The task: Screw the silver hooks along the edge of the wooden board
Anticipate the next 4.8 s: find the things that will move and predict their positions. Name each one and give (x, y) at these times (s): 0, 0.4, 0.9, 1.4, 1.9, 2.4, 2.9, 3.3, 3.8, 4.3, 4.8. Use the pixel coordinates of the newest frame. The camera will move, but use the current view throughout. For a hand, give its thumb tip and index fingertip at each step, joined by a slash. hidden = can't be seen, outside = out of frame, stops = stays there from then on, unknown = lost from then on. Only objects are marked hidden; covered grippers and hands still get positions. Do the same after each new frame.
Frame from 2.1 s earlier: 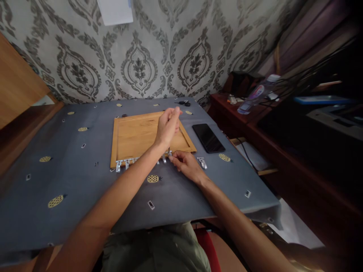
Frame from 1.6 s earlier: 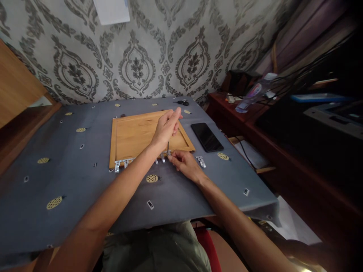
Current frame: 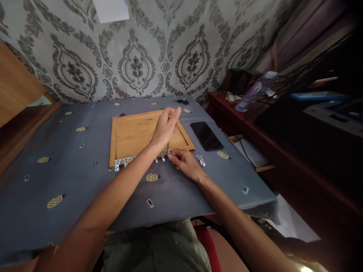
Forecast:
left hand: (180, 108)/(180, 118) (183, 108)/(184, 117) (178, 109)/(179, 117) (180, 110)/(184, 117) (178, 111)/(180, 119) (182, 109)/(185, 119) (178, 107)/(180, 120) (183, 111)/(186, 120) (184, 112)/(188, 118) (182, 110)/(181, 120) (183, 110)/(185, 120)

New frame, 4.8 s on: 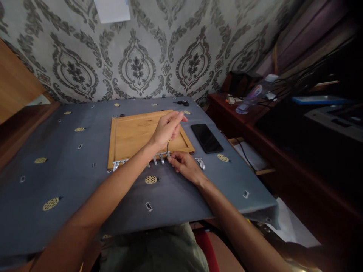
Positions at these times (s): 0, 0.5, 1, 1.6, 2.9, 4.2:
left hand: (183, 112)/(185, 123) (183, 113)/(180, 122) (184, 109)/(185, 121) (187, 112)/(188, 122) (184, 116)/(182, 121) (191, 128)/(195, 127)

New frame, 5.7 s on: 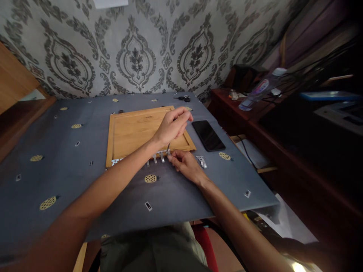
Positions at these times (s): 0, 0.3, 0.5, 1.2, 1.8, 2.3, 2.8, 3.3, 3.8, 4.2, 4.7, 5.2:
yellow and black screwdriver: (170, 142) (171, 141) (170, 132) (161, 140) (162, 143) (165, 142) (168, 141) (171, 140) (176, 132) (178, 135) (184, 138) (187, 133)
left hand: (192, 110)/(190, 121) (193, 113)/(191, 121) (187, 99)/(187, 109) (173, 107)/(172, 117) (173, 112)/(172, 121) (173, 110)/(174, 122) (175, 111)/(175, 123) (184, 117)/(185, 121) (191, 120)/(193, 112) (189, 120)/(195, 113) (197, 106)/(196, 115) (198, 116)/(196, 113)
right hand: (167, 156)/(174, 163) (167, 156)/(174, 164) (167, 156)/(174, 163) (167, 156)/(173, 163) (166, 155)/(173, 163) (167, 156)/(173, 162) (166, 159)/(172, 162) (169, 160)/(172, 163) (172, 155)/(174, 158) (171, 142)/(176, 149) (173, 154)/(172, 153) (171, 161)/(170, 161)

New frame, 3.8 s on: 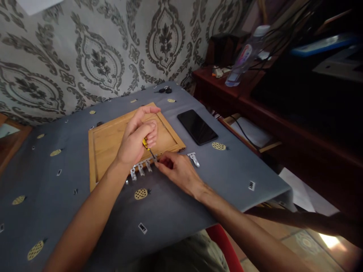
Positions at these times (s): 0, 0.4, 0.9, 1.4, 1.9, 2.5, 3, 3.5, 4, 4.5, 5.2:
yellow and black screwdriver: (145, 144) (150, 144) (152, 151) (153, 144) (154, 146) (151, 148) (152, 146) (150, 146) (146, 146) (149, 146) (151, 149)
left hand: (158, 125)/(159, 114) (158, 124)/(163, 114) (156, 109)/(159, 119) (161, 120)/(158, 117) (158, 125)/(152, 136) (154, 146)/(147, 144) (150, 142)/(150, 143) (149, 138)/(151, 141) (144, 143)/(139, 143) (145, 144)/(143, 150) (153, 142)/(147, 146)
right hand: (157, 163)/(159, 167) (149, 151)/(156, 159) (157, 162)/(156, 161) (158, 169)/(158, 170) (159, 170)/(159, 171) (160, 169)/(159, 171) (159, 169)/(159, 171) (160, 169)/(159, 170) (159, 170)/(159, 170) (160, 169)/(159, 169) (158, 165)/(158, 169)

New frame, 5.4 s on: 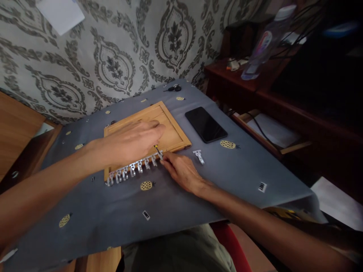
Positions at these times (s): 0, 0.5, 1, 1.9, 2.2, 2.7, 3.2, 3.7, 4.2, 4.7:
yellow and black screwdriver: (156, 147) (151, 141) (157, 146) (157, 149) (152, 144) (153, 147) hidden hidden hidden (141, 156)
left hand: (152, 139)/(154, 143) (158, 135)/(157, 136) (153, 116)/(153, 129) (160, 120)/(163, 124) (154, 119)/(158, 121) (160, 114)/(163, 123) (159, 116)/(164, 124) (157, 114)/(165, 128) (151, 115)/(154, 131) (153, 121)/(156, 127)

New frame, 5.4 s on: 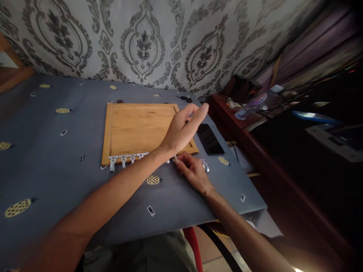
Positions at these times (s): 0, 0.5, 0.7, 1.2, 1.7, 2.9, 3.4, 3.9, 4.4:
left hand: (210, 103)/(200, 122) (217, 110)/(209, 130) (217, 114)/(205, 128) (217, 105)/(211, 130) (216, 111)/(208, 129) (216, 110)/(213, 132) (215, 114)/(208, 130) (211, 112)/(206, 128) (217, 121)/(219, 132)

